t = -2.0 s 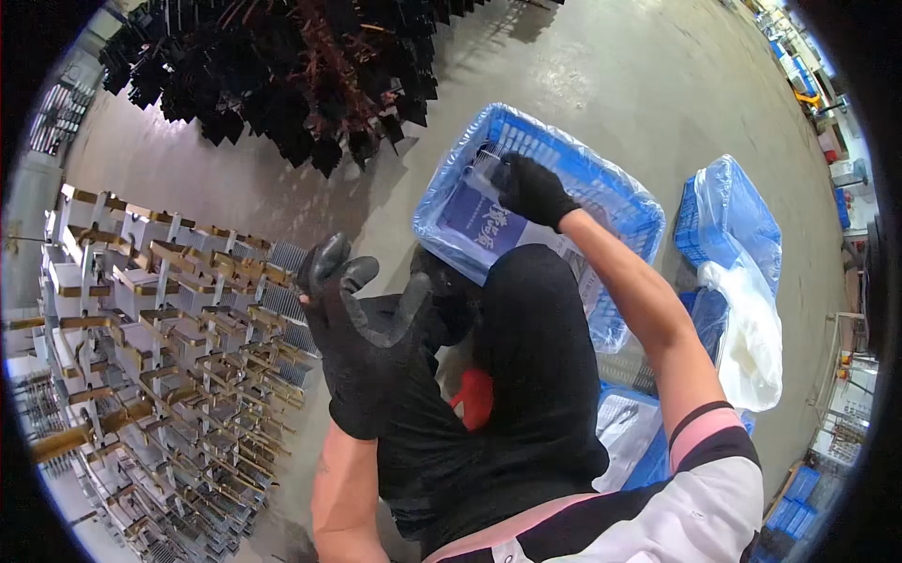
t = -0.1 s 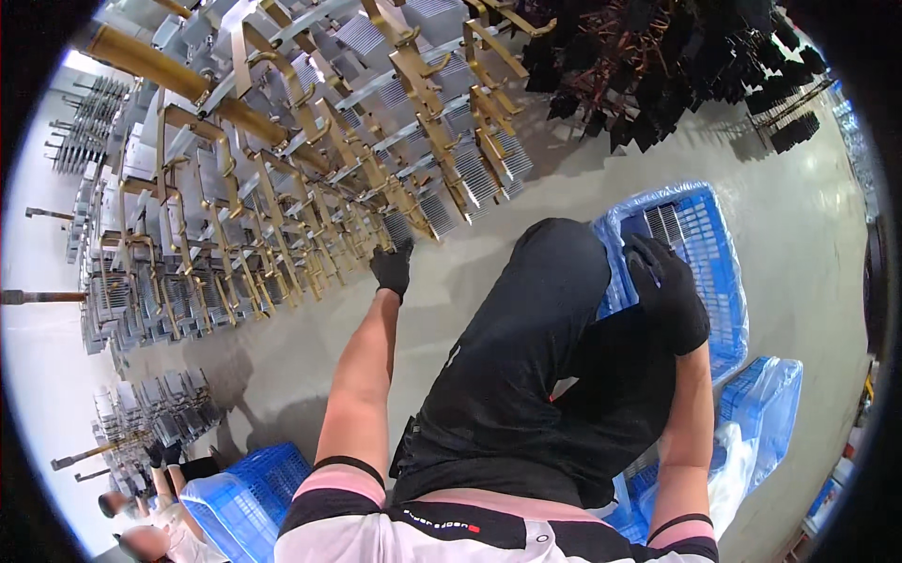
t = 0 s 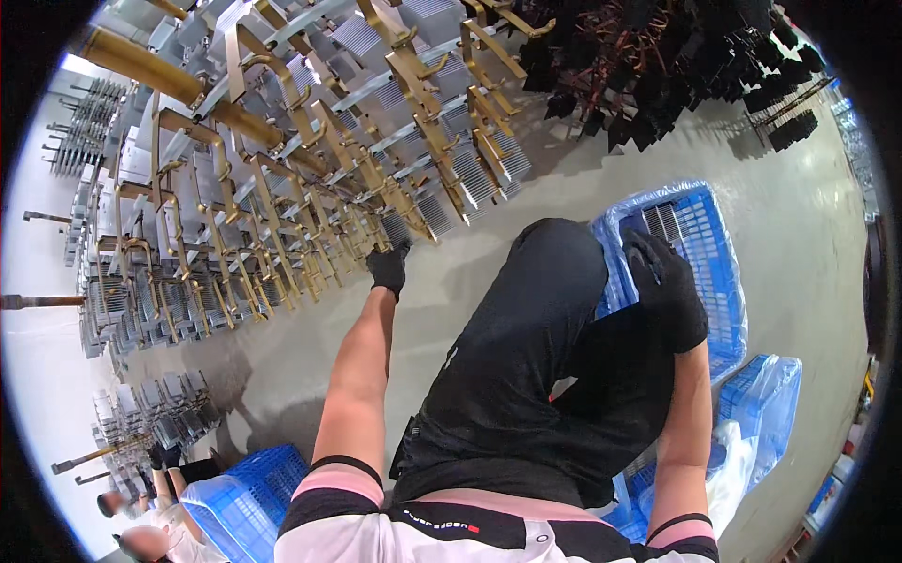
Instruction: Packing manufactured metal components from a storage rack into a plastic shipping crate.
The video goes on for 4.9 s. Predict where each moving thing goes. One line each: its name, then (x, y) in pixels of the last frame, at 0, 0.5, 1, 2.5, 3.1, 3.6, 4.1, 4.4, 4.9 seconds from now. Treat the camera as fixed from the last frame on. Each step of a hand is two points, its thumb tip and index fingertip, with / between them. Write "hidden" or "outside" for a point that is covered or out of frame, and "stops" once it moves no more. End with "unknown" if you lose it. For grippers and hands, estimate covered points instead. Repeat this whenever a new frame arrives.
finned aluminum heat sink: (396, 228) (414, 223) (414, 225) (681, 252) (646, 235) (657, 239) stops
finned aluminum heat sink: (474, 176) (474, 176) (474, 176) (474, 176) (474, 176) (474, 176) (474, 176) (489, 173) (493, 171)
left hand: (418, 240)/(403, 237) (418, 235)/(419, 241) (428, 234)/(405, 246) (635, 269)/(640, 224) (626, 266)/(631, 225) (587, 244)/(571, 221) (487, 229)/(474, 237) (504, 188)/(487, 194) (492, 189)/(466, 187)
right hand: (640, 260)/(636, 236) (644, 260)/(641, 237) (642, 264)/(641, 239) (670, 264)/(690, 243) (634, 251)/(646, 225) (676, 247)/(681, 224) (622, 249)/(622, 214) (630, 240)/(630, 214) (635, 234)/(636, 208)

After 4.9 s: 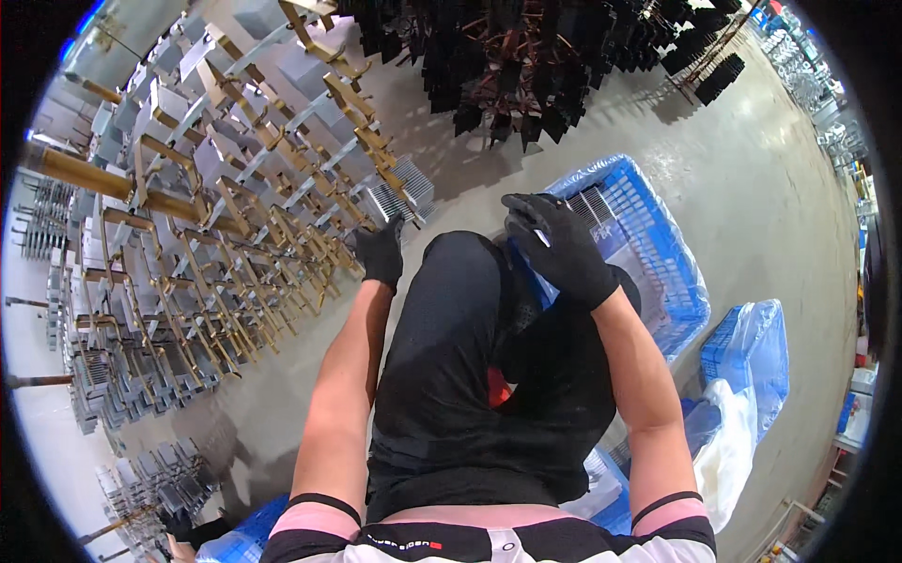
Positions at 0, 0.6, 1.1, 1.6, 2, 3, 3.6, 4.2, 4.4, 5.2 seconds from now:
finned aluminum heat sink: (385, 204) (423, 217) (574, 145) (580, 212) (540, 232) stops
finned aluminum heat sink: (359, 252) (359, 252) (359, 252) (359, 252) (359, 252) (359, 252) (359, 252) (359, 252) (359, 252) (381, 247)
left hand: (390, 221)/(367, 226) (411, 249)/(386, 252) (539, 189)/(526, 143) (551, 218)/(542, 173) (545, 209)/(535, 174) (382, 270)/(380, 269) (393, 323)/(407, 323) (391, 310)/(394, 311) (361, 287)/(359, 294) (375, 265)/(366, 263)
right hand: (512, 227)/(508, 201) (498, 225)/(506, 189) (546, 169)/(572, 148) (573, 231)/(589, 195) (530, 244)/(533, 216) (617, 207)/(620, 185) (547, 239)/(565, 215) (574, 215)/(582, 191) (553, 202)/(546, 167) (521, 236)/(514, 207)

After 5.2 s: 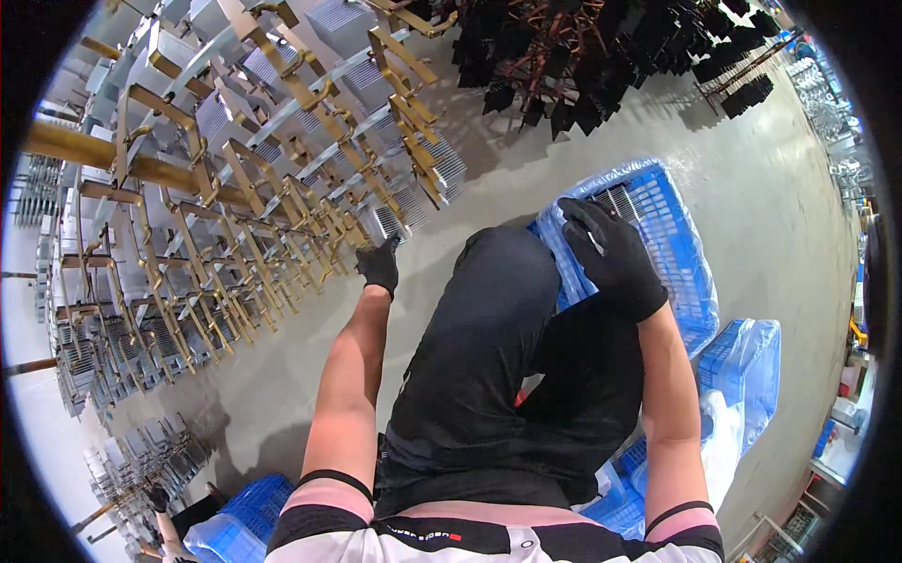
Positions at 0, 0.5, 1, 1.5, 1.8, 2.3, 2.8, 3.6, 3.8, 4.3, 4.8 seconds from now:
finned aluminum heat sink: (385, 224) (383, 272) (593, 232) (643, 243) (633, 227) (631, 231) hidden hidden hidden hidden hidden
finned aluminum heat sink: (414, 205) (414, 205) (414, 205) (414, 205) (414, 205) (414, 205) (414, 205) (380, 202) (383, 204) (378, 205) (392, 201)
left hand: (376, 241)/(365, 239) (375, 289)/(367, 293) (531, 295)/(509, 256) (561, 275)/(568, 247) (557, 277)/(562, 248) (556, 275)/(563, 246) (413, 247)/(399, 243) (393, 220)/(371, 221) (403, 219)/(377, 219) (400, 219)/(379, 219) (409, 215)/(375, 222)
right hand: (562, 235)/(556, 202) (559, 231)/(553, 199) (564, 306)/(616, 186) (636, 250)/(648, 234) (625, 235)/(631, 217) (623, 236)/(630, 218) (638, 212)/(645, 191) (572, 238)/(565, 208) (572, 238)/(564, 209) (565, 242)/(560, 209) (568, 251)/(560, 218)

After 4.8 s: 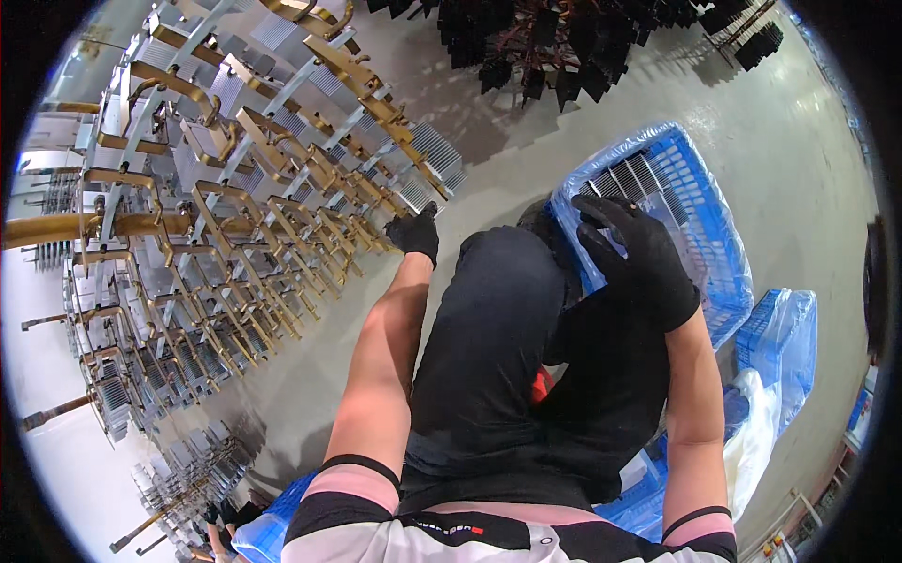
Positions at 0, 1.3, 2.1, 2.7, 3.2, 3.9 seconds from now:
finned aluminum heat sink: (414, 191) (576, 135) (643, 204) (664, 214) (648, 214) (648, 214)
left hand: (433, 204)/(400, 213) (583, 195)/(542, 120) (608, 260)/(610, 203) (517, 215)/(500, 187) (449, 197)/(438, 209) (447, 152)/(413, 159)
right hand: (585, 243)/(572, 208) (590, 199)/(620, 136) (645, 213)/(647, 190) (656, 217)/(656, 197) (579, 254)/(570, 215) (582, 247)/(574, 210)

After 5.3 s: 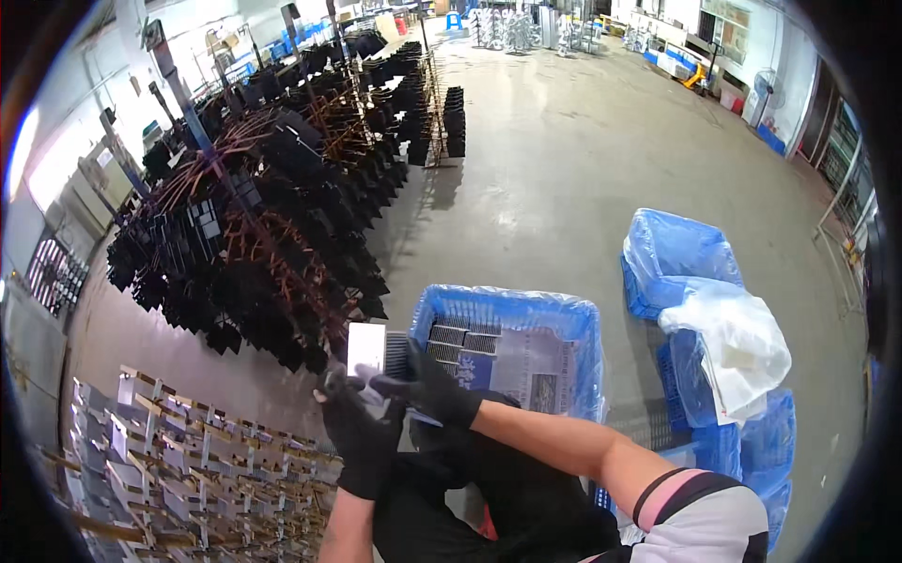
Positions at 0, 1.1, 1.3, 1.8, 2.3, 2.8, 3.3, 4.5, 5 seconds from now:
finned aluminum heat sink: (378, 352) (469, 356) stops
finned aluminum heat sink: (340, 444) (340, 444) (340, 444) (340, 444) (340, 444) (334, 445) (344, 434) (338, 391) (449, 331)
left hand: (399, 397)/(351, 379) (391, 401)/(369, 390) (393, 400)/(373, 390) (349, 487)/(346, 491) (359, 471)/(363, 482) (352, 441)/(349, 454) (352, 441)/(341, 467) (331, 414)/(327, 409) (395, 428)/(363, 406)
right hand: (372, 387)/(381, 344) (478, 365)/(459, 350) (481, 367)/(462, 352) (427, 361)/(412, 335) (398, 433)/(383, 418) (399, 447)/(371, 428) (402, 446)/(376, 425) (372, 406)/(381, 377) (461, 348)/(464, 315)

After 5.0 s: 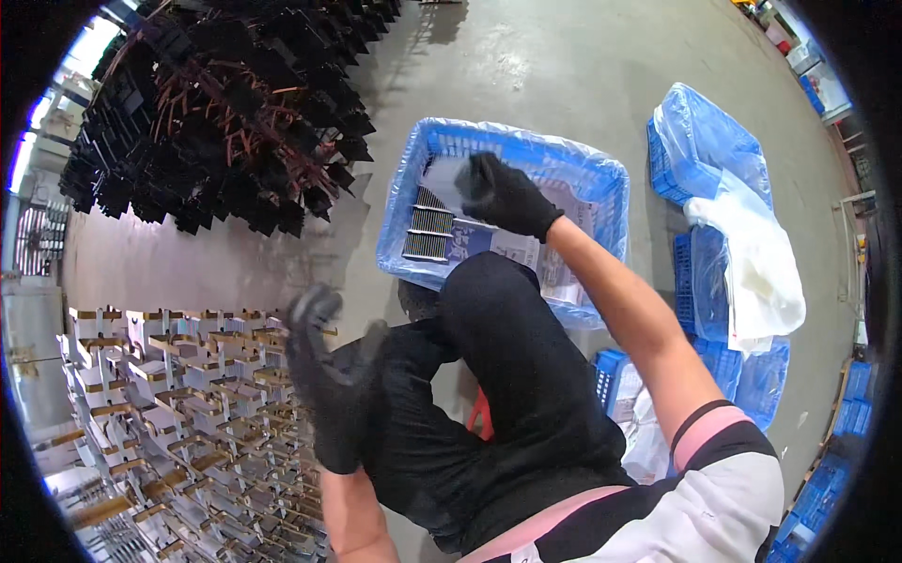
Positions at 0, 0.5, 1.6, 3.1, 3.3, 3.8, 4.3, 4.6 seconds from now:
finned aluminum heat sink: (451, 180) (470, 231) hidden hidden hidden hidden hidden hidden
metal rack with brass-colored hooks: (197, 450) (197, 450) (197, 450) (214, 470) (226, 477) (229, 506) (216, 473) (215, 472)
left hand: (376, 322)/(332, 295) (408, 330)/(374, 301) unknown
right hand: (466, 203)/(472, 161) (472, 241)/(461, 226) (146, 242)/(143, 243) outside/(265, 529) outside outside (398, 422)/(366, 415) (356, 332)/(337, 307)

